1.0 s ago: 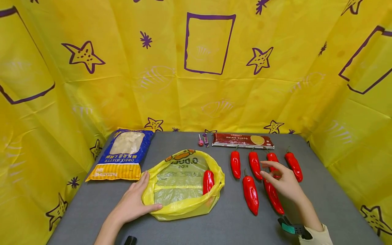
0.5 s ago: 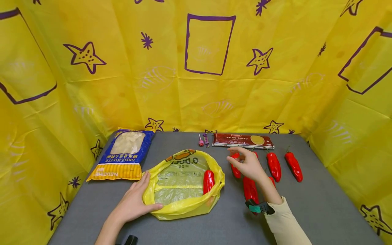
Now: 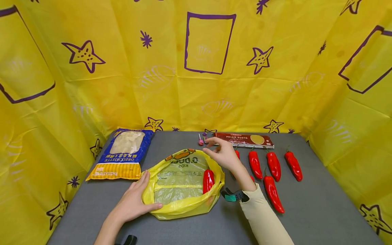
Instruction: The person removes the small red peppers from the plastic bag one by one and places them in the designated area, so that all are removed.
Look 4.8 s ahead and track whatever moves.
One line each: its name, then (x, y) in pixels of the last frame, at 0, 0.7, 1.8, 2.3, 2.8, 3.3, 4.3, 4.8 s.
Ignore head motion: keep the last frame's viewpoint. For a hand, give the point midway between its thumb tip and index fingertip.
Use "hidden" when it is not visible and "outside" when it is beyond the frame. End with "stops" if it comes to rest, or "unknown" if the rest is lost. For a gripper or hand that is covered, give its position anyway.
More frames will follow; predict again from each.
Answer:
red pepper: (208, 182) (208, 182) (203, 181) (203, 180) (200, 176) (196, 174) (197, 167) (210, 167)
right hand: (202, 147) (189, 164) (192, 174) (194, 175) (190, 169) (187, 164) (190, 154) (205, 154)

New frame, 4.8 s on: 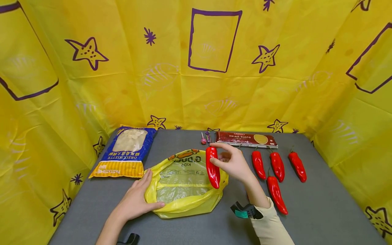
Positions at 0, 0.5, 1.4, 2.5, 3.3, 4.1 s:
red pepper: (213, 167) (236, 176) (285, 187) (299, 195) stops
right hand: (208, 153) (232, 162) (285, 173) (297, 184) (299, 183) (301, 179)

